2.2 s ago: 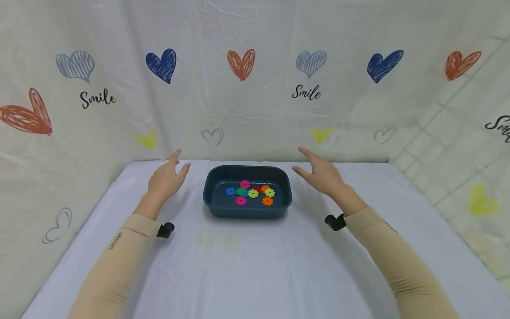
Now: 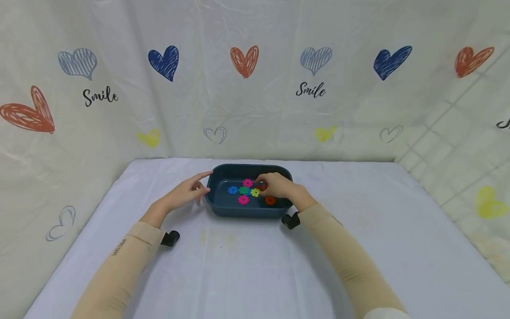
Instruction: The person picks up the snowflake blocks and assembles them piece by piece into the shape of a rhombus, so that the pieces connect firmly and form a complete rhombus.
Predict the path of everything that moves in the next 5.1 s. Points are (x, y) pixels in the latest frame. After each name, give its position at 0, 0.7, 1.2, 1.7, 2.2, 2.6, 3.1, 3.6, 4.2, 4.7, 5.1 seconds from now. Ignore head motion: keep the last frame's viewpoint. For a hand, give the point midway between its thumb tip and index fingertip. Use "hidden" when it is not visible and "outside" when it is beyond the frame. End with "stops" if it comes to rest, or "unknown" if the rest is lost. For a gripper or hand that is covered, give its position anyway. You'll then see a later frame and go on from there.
yellow snowflake block: (255, 192) (255, 191) (254, 191) (254, 191) (253, 185) (260, 176) (277, 173) (303, 174) (321, 181) (328, 188) (332, 189)
right hand: (263, 191) (261, 192) (261, 192) (260, 191) (261, 183) (267, 174) (287, 171) (313, 172) (331, 180) (337, 188) (343, 188)

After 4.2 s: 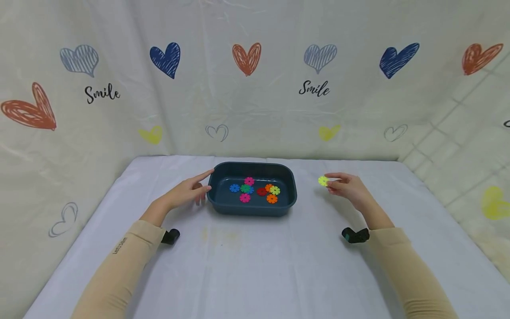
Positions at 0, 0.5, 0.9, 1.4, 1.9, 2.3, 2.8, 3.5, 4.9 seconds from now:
yellow snowflake block: (324, 181) (330, 187) (335, 188) stops
right hand: (333, 180) (340, 187) (345, 188) (348, 190) (347, 190) (346, 192) (347, 190) (338, 178) (254, 191)

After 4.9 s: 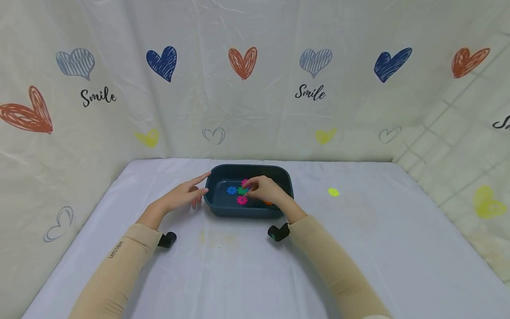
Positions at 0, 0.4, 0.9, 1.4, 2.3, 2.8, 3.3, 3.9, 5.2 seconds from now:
pink snowflake block: (242, 200) (242, 200) (241, 200) (242, 198) (244, 198) (248, 186) (248, 185) (252, 181) (291, 177)
right hand: (251, 193) (249, 199) (248, 199) (248, 198) (250, 198) (247, 191) (249, 185) (255, 182) (293, 177)

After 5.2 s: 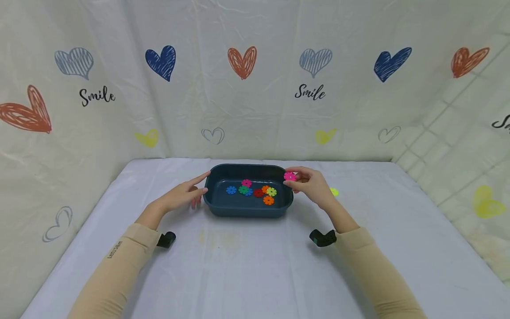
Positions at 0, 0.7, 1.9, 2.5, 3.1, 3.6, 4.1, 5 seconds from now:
pink snowflake block: (291, 177) (323, 182) (334, 189) stops
right hand: (292, 177) (326, 181) (338, 190) (336, 191) (337, 190) (338, 190) (341, 189) (295, 173)

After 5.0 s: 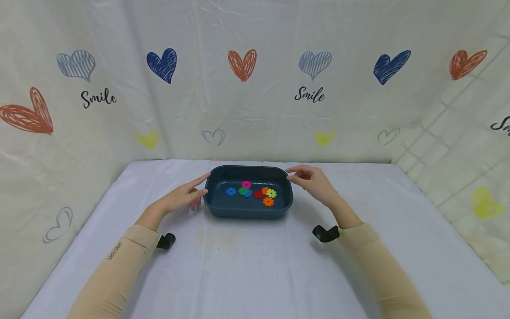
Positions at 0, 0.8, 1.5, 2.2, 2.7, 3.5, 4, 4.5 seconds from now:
green snowflake block: (243, 191) (243, 191) (243, 191) (242, 193) (242, 193) (244, 194) (246, 186) (252, 181)
right hand: (295, 175) (253, 183) (251, 191) (249, 192) (248, 192) (252, 194) (253, 187) (260, 184)

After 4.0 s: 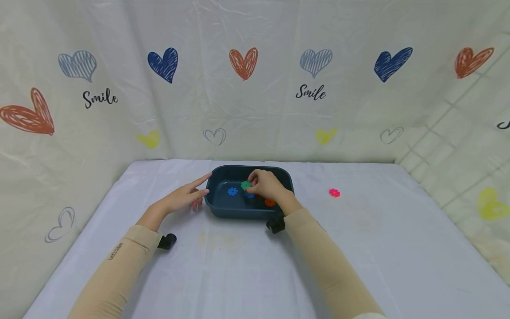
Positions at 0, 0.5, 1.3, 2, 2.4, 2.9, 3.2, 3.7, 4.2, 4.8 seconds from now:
green snowflake block: (246, 185) (252, 181) (273, 178) (301, 178) (321, 177) (332, 183) (334, 186) (335, 189) stops
right hand: (254, 187) (261, 184) (281, 182) (309, 182) (330, 181) (340, 186) (343, 189) stops

